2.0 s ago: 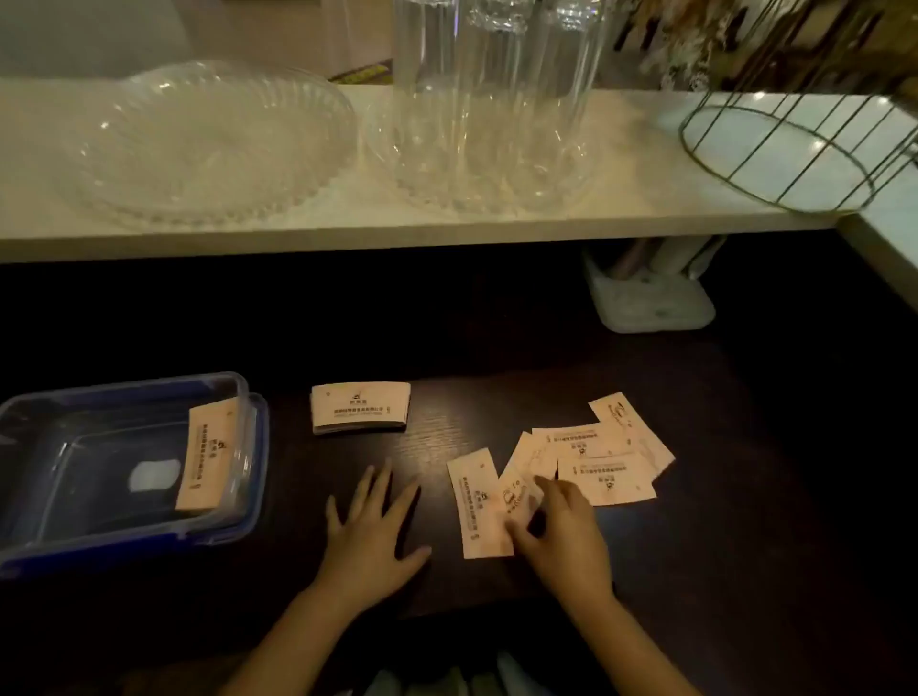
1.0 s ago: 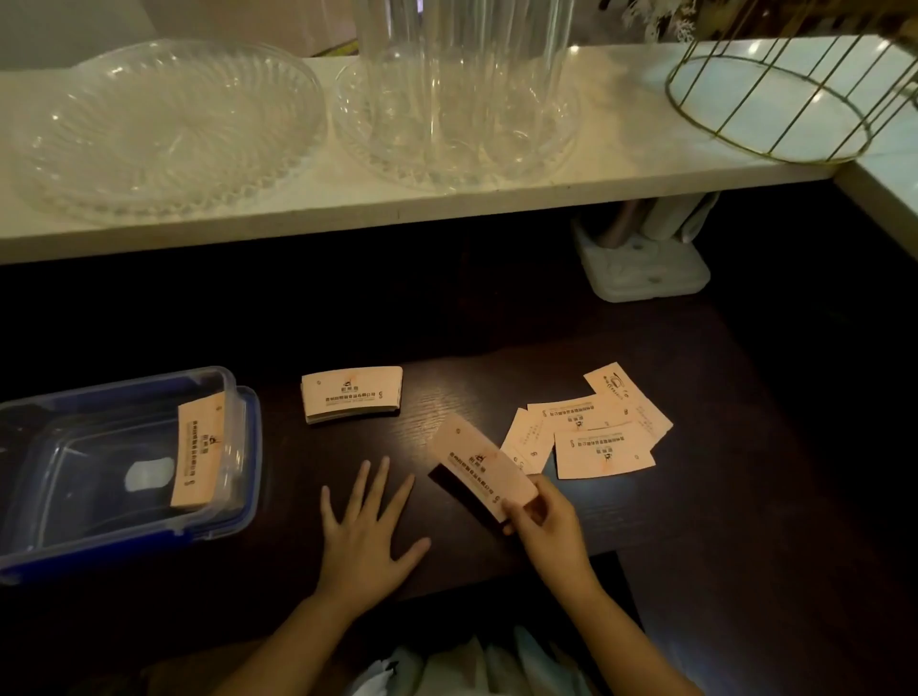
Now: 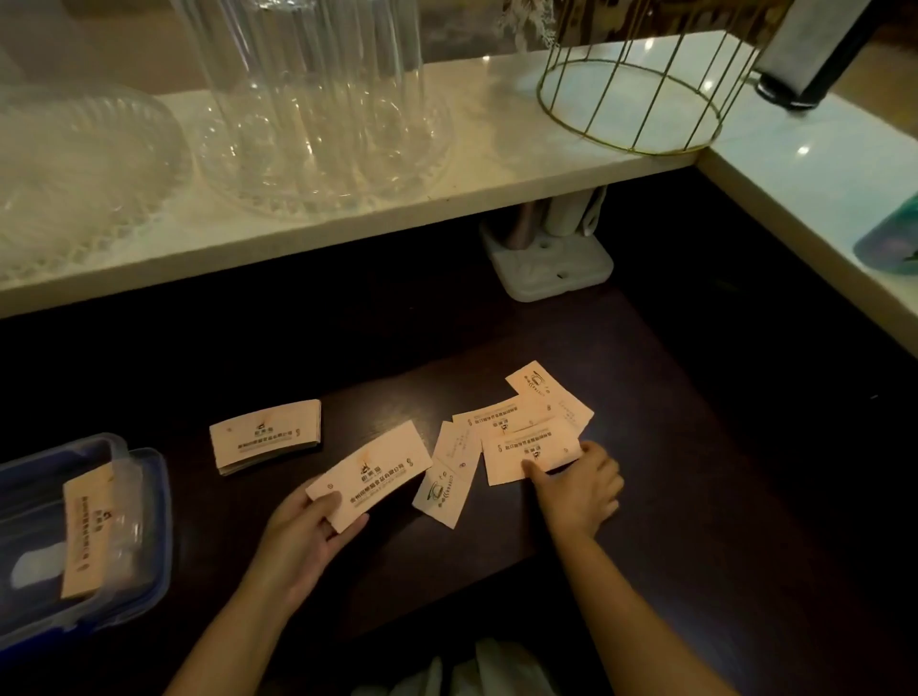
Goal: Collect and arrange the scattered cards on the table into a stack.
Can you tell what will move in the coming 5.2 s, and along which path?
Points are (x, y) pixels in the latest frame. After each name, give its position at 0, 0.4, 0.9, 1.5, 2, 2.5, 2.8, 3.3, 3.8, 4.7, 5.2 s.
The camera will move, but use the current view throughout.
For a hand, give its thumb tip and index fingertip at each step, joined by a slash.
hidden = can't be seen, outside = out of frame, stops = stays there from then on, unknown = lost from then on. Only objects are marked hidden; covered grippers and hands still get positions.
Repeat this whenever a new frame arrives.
tan printed card: (370, 474) (391, 455) (417, 432) (402, 430) (309, 457) (300, 484) (304, 481) (394, 462) (371, 462) (358, 452) (404, 435)
tan printed card: (531, 449) (561, 433) (461, 453) (430, 459) (336, 472) (328, 497) (330, 496) hidden hidden hidden hidden
tan printed card: (449, 474) (449, 474) (449, 474) (449, 474) (449, 474) (450, 486) (447, 454) (441, 500) (412, 486) (398, 471) hidden
tan printed card: (502, 419) (502, 419) (502, 419) (502, 419) (502, 419) (502, 419) (502, 419) (502, 419) (499, 433) (512, 426) (433, 469)
left hand: (339, 493)/(342, 476) (358, 470)/(362, 454) (411, 443)/(419, 430) (387, 460)/(383, 433) (296, 494)/(291, 471) (287, 521)/(281, 501) (290, 514)/(284, 494) (383, 501)/(380, 477) (354, 504)/(351, 487) (345, 492)/(339, 473) (396, 482)/(387, 458)
right hand: (527, 464)/(581, 448) (571, 437)/(574, 424) (474, 437)/(451, 417) (459, 452)/(466, 405) (474, 485)/(426, 449) (487, 480)/(444, 457) (469, 444)/(459, 438) (457, 461)/(455, 434) (515, 429)/(495, 392) (543, 402)/(541, 394) (471, 461)/(483, 465)

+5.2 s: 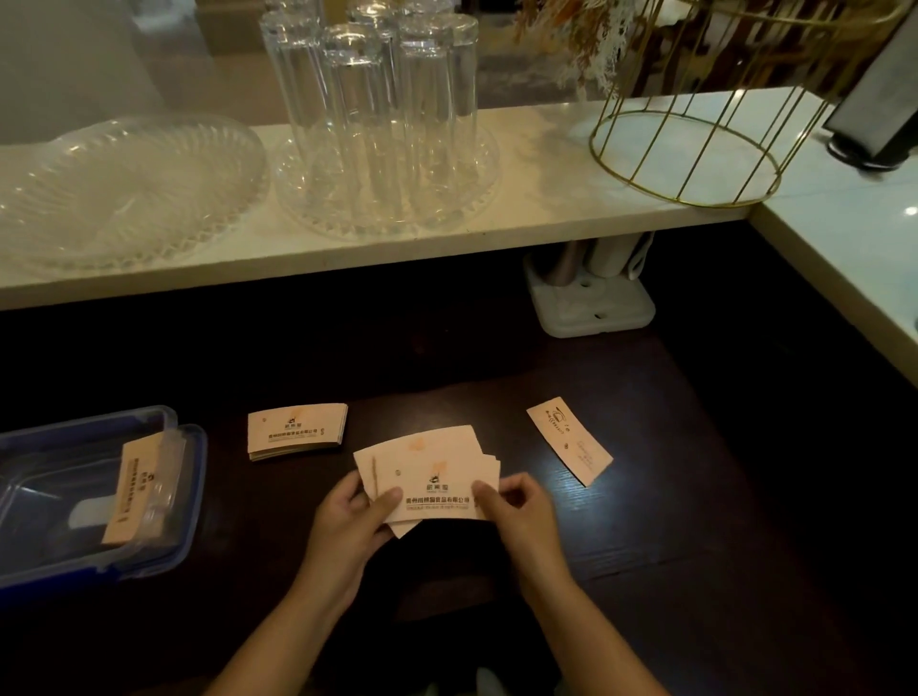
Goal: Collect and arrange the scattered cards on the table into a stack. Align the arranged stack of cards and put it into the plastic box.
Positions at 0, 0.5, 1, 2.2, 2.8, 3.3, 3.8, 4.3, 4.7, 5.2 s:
tan printed card: (412, 448) (382, 457) (359, 455) hidden hidden hidden hidden hidden hidden hidden
tan printed card: (438, 487) (410, 492) (388, 490) hidden hidden hidden hidden hidden hidden hidden
tan printed card: (569, 441) (563, 442) (514, 425) hidden hidden hidden hidden hidden hidden hidden
stack of tan printed cards: (297, 431) (297, 431) (297, 431) (297, 431) (297, 431) (301, 431) (302, 441) (338, 456) (361, 476) (365, 474)
left hand: (397, 492)/(393, 467) (369, 505)/(363, 482) (351, 503)/(346, 481) (369, 489)/(380, 486) (376, 515)/(361, 483) (263, 427)/(260, 406) (268, 441)/(262, 419) (309, 460)/(283, 419) (331, 505)/(308, 450) (335, 507)/(319, 461)
right hand: (474, 484)/(486, 491) (576, 477)/(583, 438) (541, 449)/(532, 433) (447, 507)/(431, 466) (435, 502)/(432, 456) (332, 424)/(355, 394) (329, 444)/(341, 409) (382, 484)/(372, 424) (400, 494)/(396, 434) (398, 496)/(397, 435)

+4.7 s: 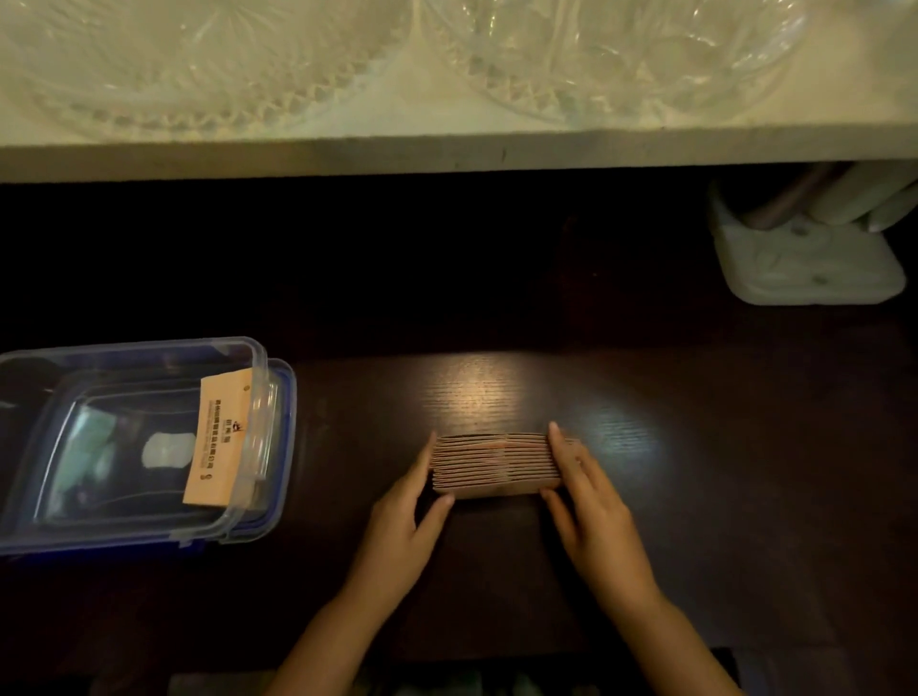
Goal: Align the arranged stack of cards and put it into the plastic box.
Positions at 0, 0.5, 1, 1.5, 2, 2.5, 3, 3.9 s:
stack of tan printed cards: (495, 464) (496, 459) (501, 464) (528, 469) (537, 471) (192, 487) (128, 429) (178, 447)
left hand: (453, 493)/(431, 422) (454, 492)/(435, 431) (452, 492)/(438, 430) (513, 459)/(488, 411) (463, 449)/(474, 431) (174, 473)/(166, 439) (106, 422)/(112, 403) (167, 435)/(172, 434)
right hand: (540, 492)/(550, 419) (534, 492)/(552, 421) (545, 493)/(542, 432) (560, 511)/(557, 469) (549, 446)/(530, 443) (204, 471)/(216, 447) (197, 485)/(188, 432) (193, 495)/(216, 442)

